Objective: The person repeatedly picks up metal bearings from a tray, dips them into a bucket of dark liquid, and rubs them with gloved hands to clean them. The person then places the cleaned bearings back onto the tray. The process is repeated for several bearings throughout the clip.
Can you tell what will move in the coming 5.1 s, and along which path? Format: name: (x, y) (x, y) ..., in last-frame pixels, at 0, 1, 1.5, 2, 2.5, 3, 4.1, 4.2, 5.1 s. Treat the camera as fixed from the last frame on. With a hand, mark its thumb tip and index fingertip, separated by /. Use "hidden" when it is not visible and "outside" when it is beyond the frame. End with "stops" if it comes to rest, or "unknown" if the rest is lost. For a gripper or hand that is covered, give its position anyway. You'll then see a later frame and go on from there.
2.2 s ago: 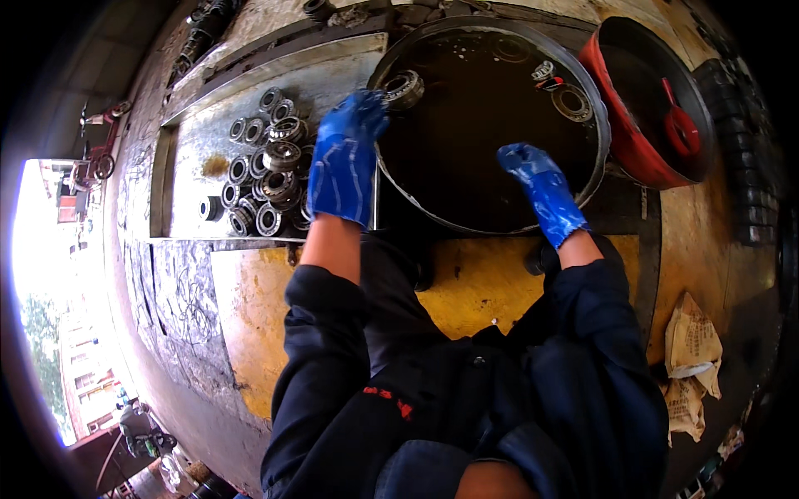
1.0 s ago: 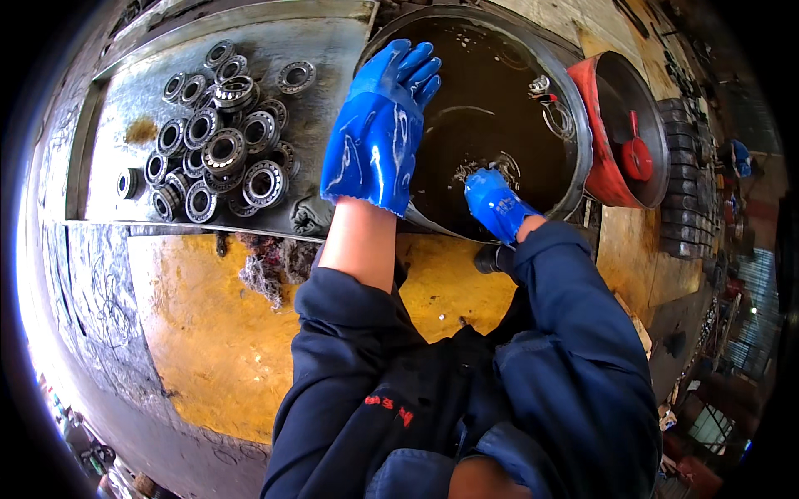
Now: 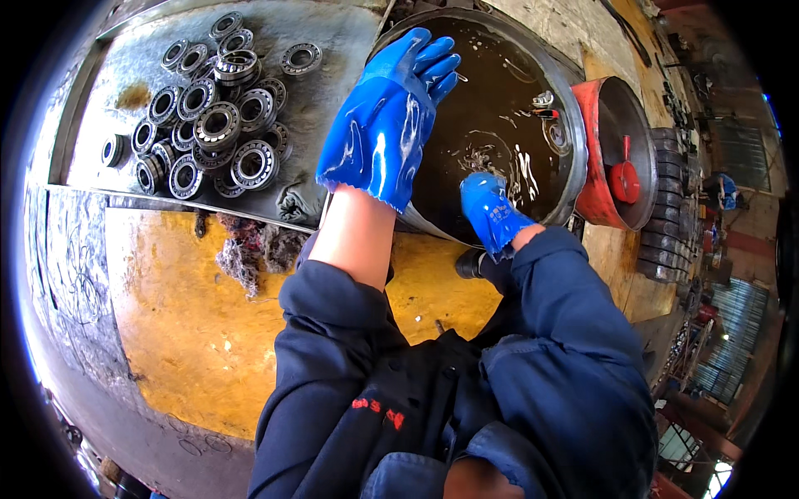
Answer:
left hand: (406, 41)/(425, 34) (409, 48)/(436, 43) (393, 44)/(418, 39) (390, 51)/(418, 43) (407, 39)/(433, 35) (418, 43)/(442, 36) (418, 42)/(442, 37) (420, 41)/(443, 37) (405, 42)/(435, 36)
right hand: (470, 200)/(470, 193) (450, 210)/(464, 200) (451, 208)/(462, 206) (448, 206)/(453, 206) (465, 206)/(472, 201) (470, 208)/(473, 198) (473, 213)/(476, 201) (476, 214)/(476, 204) (466, 209)/(466, 206)

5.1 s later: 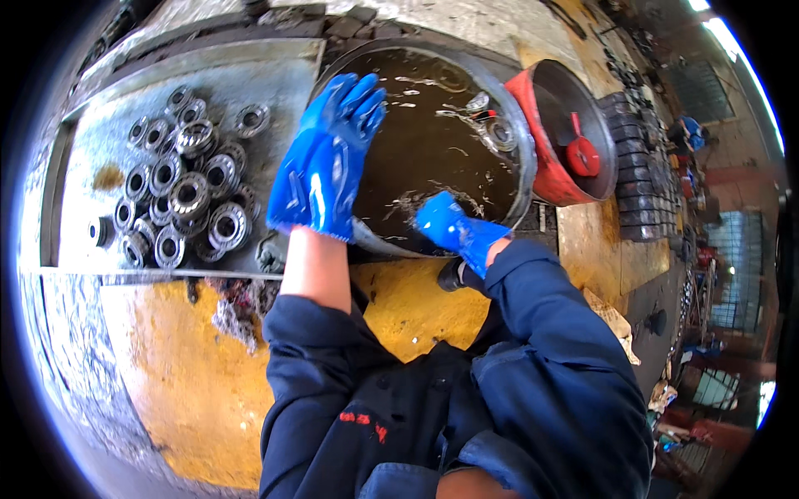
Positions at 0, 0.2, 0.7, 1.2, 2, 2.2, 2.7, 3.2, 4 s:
left hand: (327, 89)/(353, 76) (322, 94)/(349, 76) (319, 91)/(341, 81) (323, 92)/(345, 82) (345, 123)/(350, 100) (346, 91)/(348, 82) (303, 93)/(323, 80) (317, 79)/(332, 72) (318, 85)/(332, 77)
right hand: (431, 224)/(430, 222) (422, 223)/(430, 218) (421, 226)/(423, 221) (419, 228)/(421, 223) (411, 223)/(410, 221) (407, 222)/(407, 220) (409, 223)/(408, 220) (409, 220)/(409, 218) (401, 216)/(400, 214)

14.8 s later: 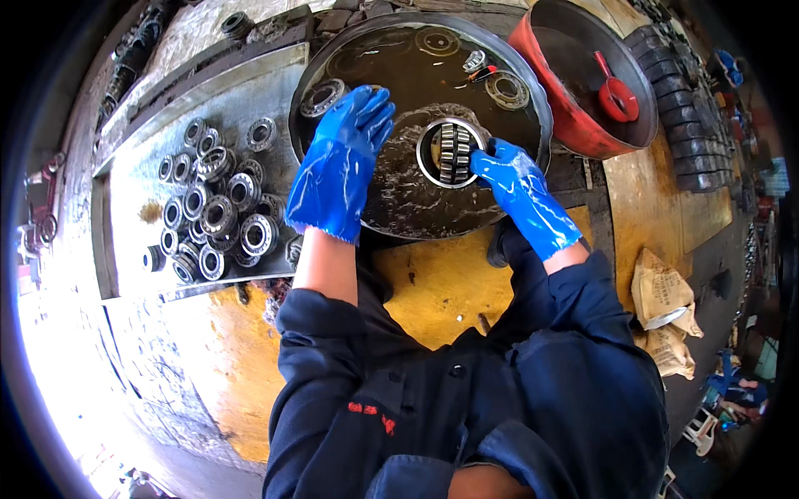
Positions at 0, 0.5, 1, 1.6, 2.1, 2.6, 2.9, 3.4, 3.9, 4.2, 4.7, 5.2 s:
steel roller bearing: (451, 152) (464, 122) (442, 137) (451, 145) (436, 132) (443, 142) (435, 148) (447, 137) (433, 143) (441, 150) (447, 157) (486, 122)
left hand: (357, 98)/(372, 88) (417, 129)/(429, 129) (436, 140)/(430, 126) (429, 146)/(422, 154) (412, 132)/(402, 139) (421, 141)/(414, 145) (423, 138)/(422, 138) (401, 103)/(414, 115) (420, 127)/(418, 114) (408, 115)/(409, 126) (414, 114)/(415, 121) (390, 92)/(404, 99)
right hand: (475, 157)/(477, 156) (496, 135)/(488, 124) (479, 144)/(475, 133) (472, 130)/(470, 120) (478, 116)/(467, 118) (472, 129)/(474, 123) (468, 139)/(470, 137) (476, 134)/(476, 151) (469, 125)/(459, 138) (457, 137)/(454, 140) (450, 148)/(454, 142) (486, 127)/(481, 111)

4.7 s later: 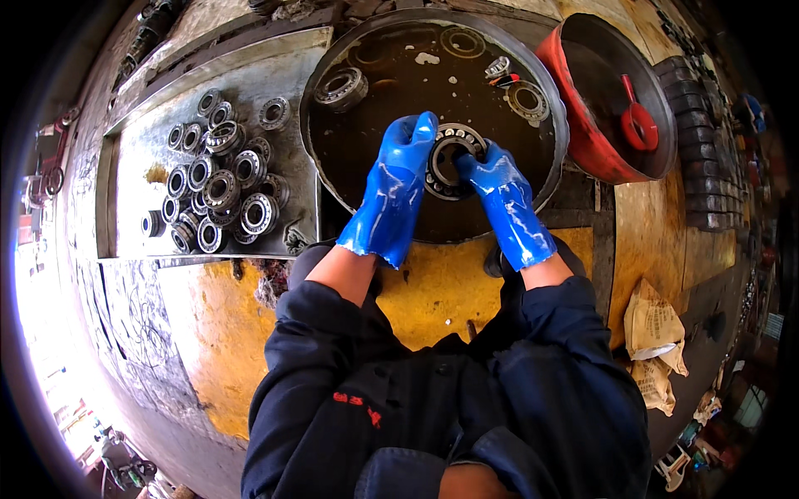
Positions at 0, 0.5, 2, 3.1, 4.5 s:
steel roller bearing: (454, 161) (503, 132) hidden (246, 147) (246, 147)
left hand: (426, 114)/(426, 120) (403, 88)/(418, 97) (242, 145)/(252, 126) (339, 77)/(360, 70) (325, 83)/(350, 73)
right hand: (459, 153)/(464, 146) (498, 136)/(495, 119) (459, 144)/(453, 137) (489, 197)/(497, 191) (423, 212)/(434, 205)

